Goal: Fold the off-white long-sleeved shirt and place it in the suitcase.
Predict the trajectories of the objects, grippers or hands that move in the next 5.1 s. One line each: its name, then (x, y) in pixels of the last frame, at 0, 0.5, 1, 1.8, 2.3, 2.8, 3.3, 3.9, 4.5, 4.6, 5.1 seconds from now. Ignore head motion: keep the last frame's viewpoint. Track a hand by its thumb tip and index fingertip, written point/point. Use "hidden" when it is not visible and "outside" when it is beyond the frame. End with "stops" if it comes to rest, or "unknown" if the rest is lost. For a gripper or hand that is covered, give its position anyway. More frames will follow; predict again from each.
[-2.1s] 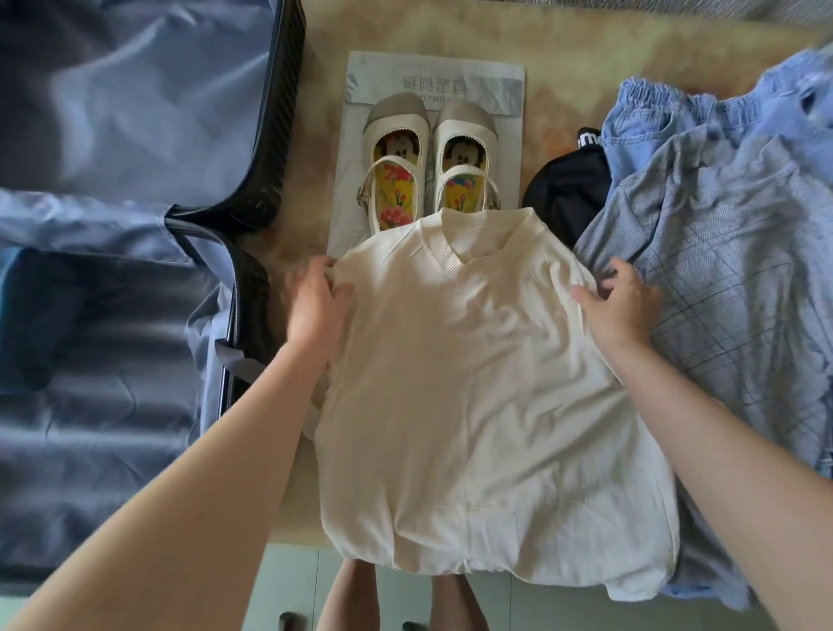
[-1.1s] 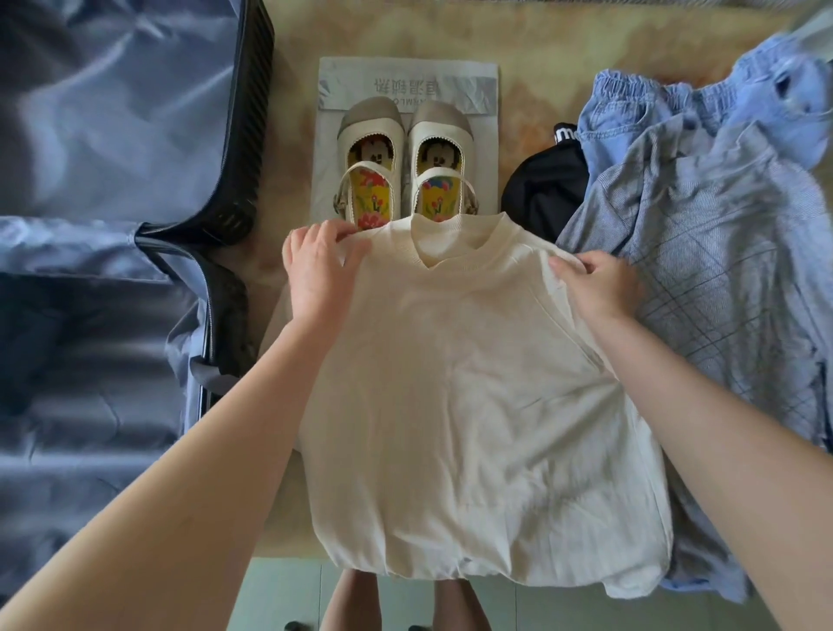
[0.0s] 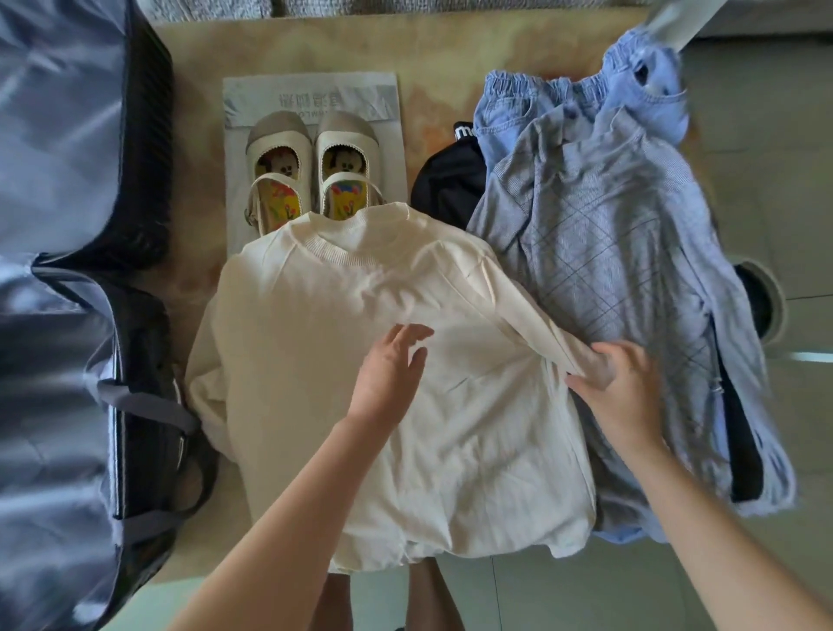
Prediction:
left hand: (420, 349)/(430, 333) (443, 356)/(453, 355) (458, 408)/(456, 407) (446, 432)/(407, 374) (362, 402)/(356, 390) (346, 404)/(360, 398) (343, 391)/(342, 388) (324, 368)/(300, 353) (287, 320)/(292, 312) (281, 308)/(288, 301) (321, 315)/(326, 309)
right hand: (566, 381)/(588, 355) (598, 340)/(585, 345) (510, 389)/(503, 402) (506, 318)/(517, 319) (525, 345)/(507, 334) (497, 288)/(490, 283) (490, 281)/(492, 280) (474, 303)/(463, 261) (476, 213)/(490, 212) (470, 223)/(495, 210) (517, 298)/(528, 302)

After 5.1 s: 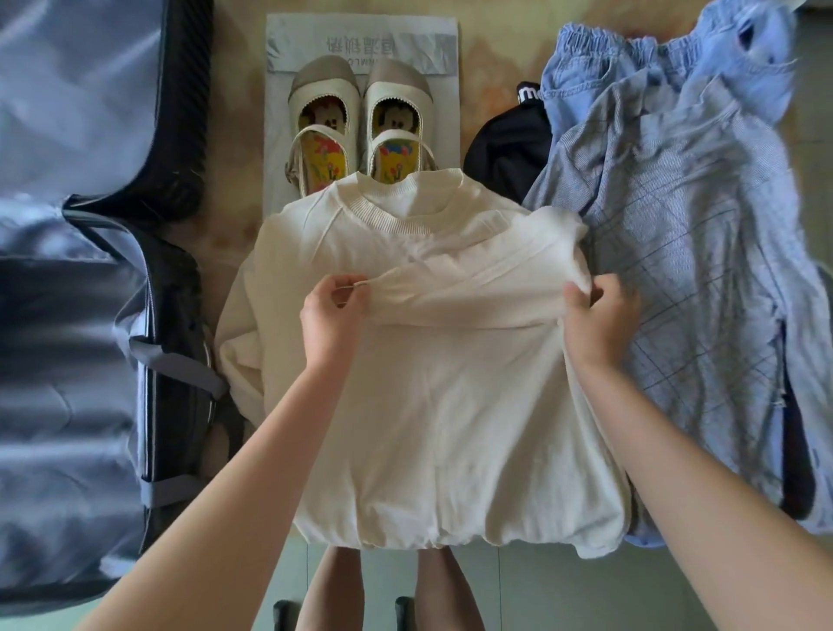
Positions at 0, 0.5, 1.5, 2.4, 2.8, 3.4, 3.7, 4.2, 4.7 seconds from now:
left hand: (360, 286)/(365, 279) (375, 267)/(382, 262) (454, 304)/(467, 290) (467, 299)/(476, 259) (411, 287)/(397, 274) (397, 252)/(387, 243) (314, 311)/(295, 281) (283, 404)/(263, 378) (263, 405)/(253, 394)
right hand: (572, 284)/(581, 290) (589, 215)/(590, 223) (572, 344)/(588, 345) (557, 310)/(564, 274) (531, 276)/(544, 229) (501, 301)/(525, 248) (462, 353)/(473, 298) (400, 438)/(398, 384) (398, 428)/(394, 392)

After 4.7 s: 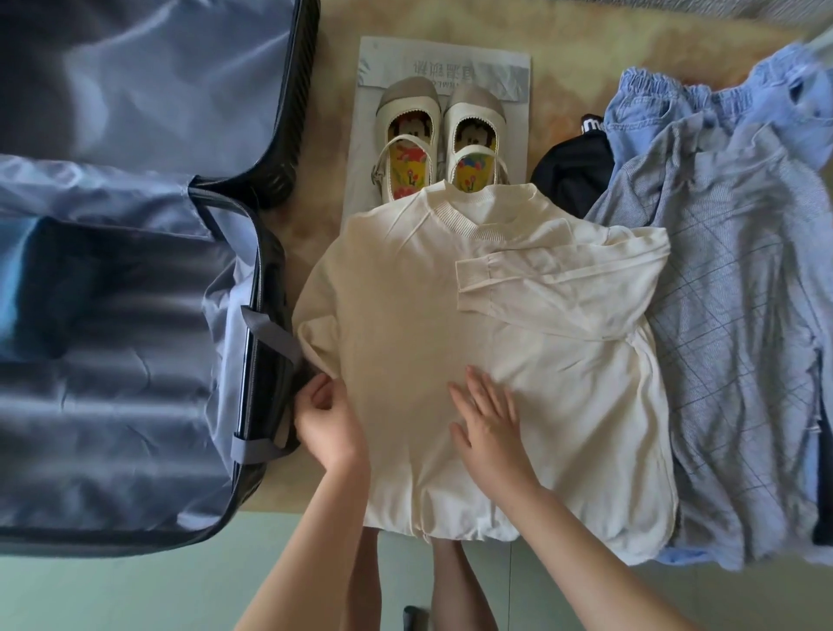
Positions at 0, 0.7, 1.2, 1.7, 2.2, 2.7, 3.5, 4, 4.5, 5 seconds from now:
left hand: (335, 384)/(324, 374) (368, 341)/(349, 330) (362, 351)/(348, 328) (365, 294)/(362, 280) (368, 234)/(349, 231) (354, 266)/(329, 231) (325, 269)/(310, 253) (348, 274)/(305, 269) (323, 268)/(315, 261) (349, 290)/(324, 288)
right hand: (457, 418)/(449, 386) (402, 359)/(400, 364) (438, 363)/(467, 340) (455, 346)/(460, 345) (524, 266)/(521, 266) (470, 294)/(497, 274) (497, 261)/(502, 259) (434, 335)/(435, 302) (427, 335)/(425, 298) (425, 358)/(423, 328)

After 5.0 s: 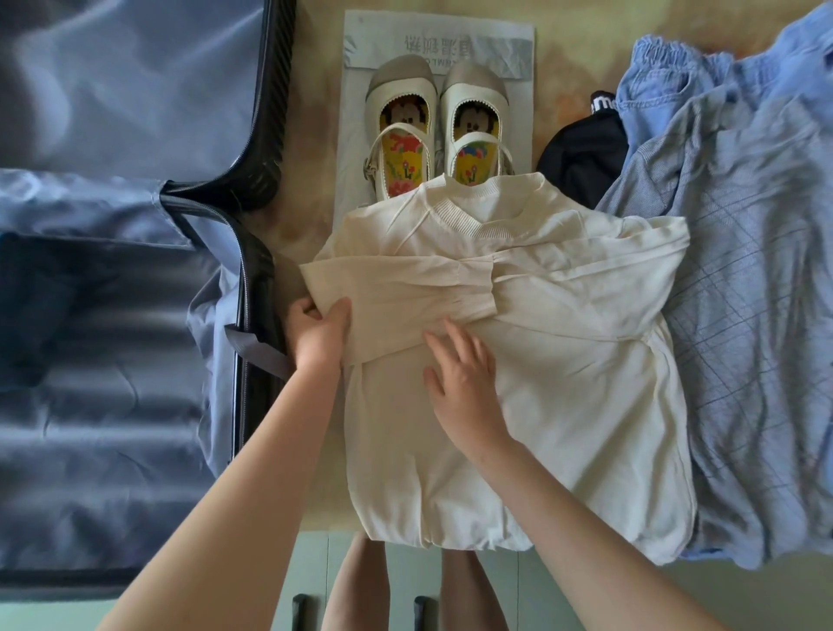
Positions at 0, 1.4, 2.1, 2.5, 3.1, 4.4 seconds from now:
off-white long-sleeved shirt: (502, 364) (508, 362) (547, 367) (551, 366) (550, 365) (546, 376)
left hand: (346, 298)/(318, 294) (345, 259)/(340, 256) (505, 272)/(502, 267) (480, 293)/(499, 273) (432, 225)/(423, 217) (451, 501)/(438, 507)
right hand: (429, 367)/(426, 334) (368, 413)/(368, 405) (489, 419)/(489, 406) (508, 416)/(503, 397) (506, 311)/(506, 311) (482, 419)/(490, 421)

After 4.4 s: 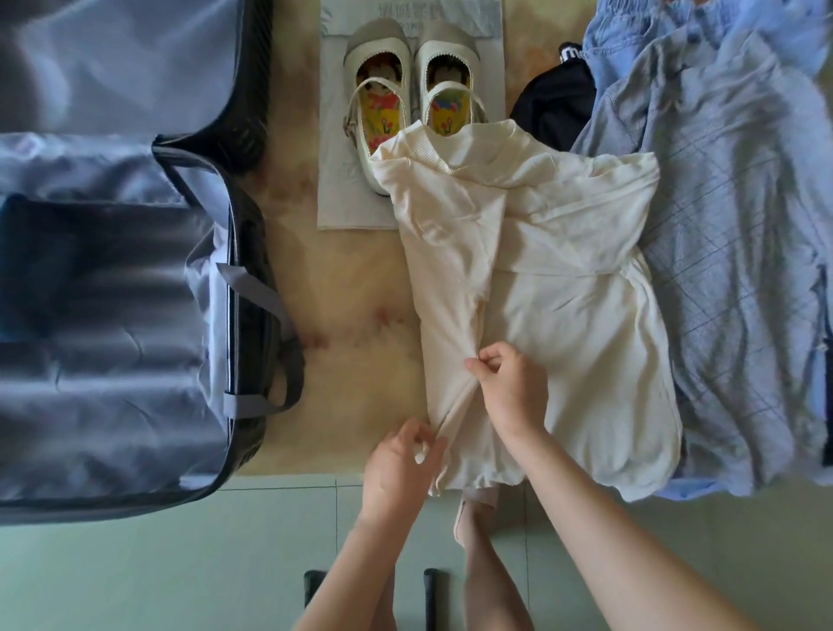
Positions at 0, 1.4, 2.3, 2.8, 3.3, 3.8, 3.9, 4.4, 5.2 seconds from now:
off-white long-sleeved shirt: (527, 310) (533, 316) (531, 309) (531, 305) (530, 308) (533, 300) (533, 297) (541, 300) (498, 307)
left hand: (442, 434)/(430, 442) (451, 446)/(449, 460) (461, 393)/(467, 349) (478, 309)/(481, 275) (612, 229)/(598, 210) (651, 215)/(607, 183) (633, 215)/(607, 189) (602, 193)/(584, 181) (457, 244)/(447, 231)
right hand: (468, 355)/(477, 358) (519, 451)/(523, 427) (492, 432)/(486, 396) (485, 386)/(493, 341) (656, 321)/(656, 326) (658, 334)/(655, 339) (651, 342)/(649, 342) (619, 356)/(621, 352) (503, 397)/(510, 383)

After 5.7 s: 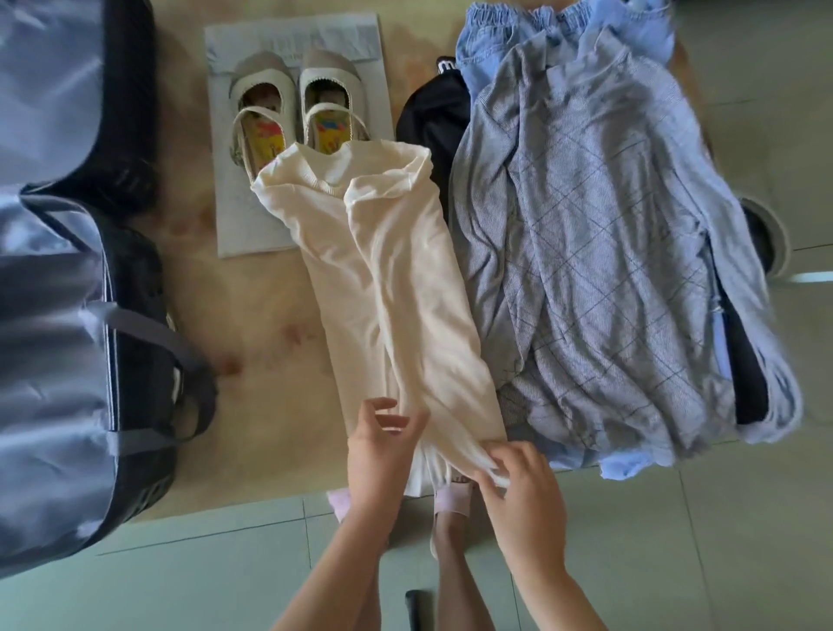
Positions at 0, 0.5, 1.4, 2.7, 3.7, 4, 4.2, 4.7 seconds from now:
off-white long-sleeved shirt: (394, 315) (397, 319) (396, 311) (402, 315) (392, 310) (393, 310) (394, 314) (392, 334)
left hand: (426, 406)/(397, 401) (411, 449)/(394, 446) (416, 457)/(387, 440) (353, 178)/(356, 181) (352, 441)/(326, 426) (375, 477)/(363, 465) (368, 477)/(365, 477) (385, 510)/(345, 449)
right hand: (476, 481)/(485, 463) (460, 492)/(462, 487) (495, 448)/(517, 430) (416, 150)/(417, 152) (480, 440)/(502, 410) (480, 456)/(495, 451) (482, 457)/(503, 463) (477, 480)/(485, 451)

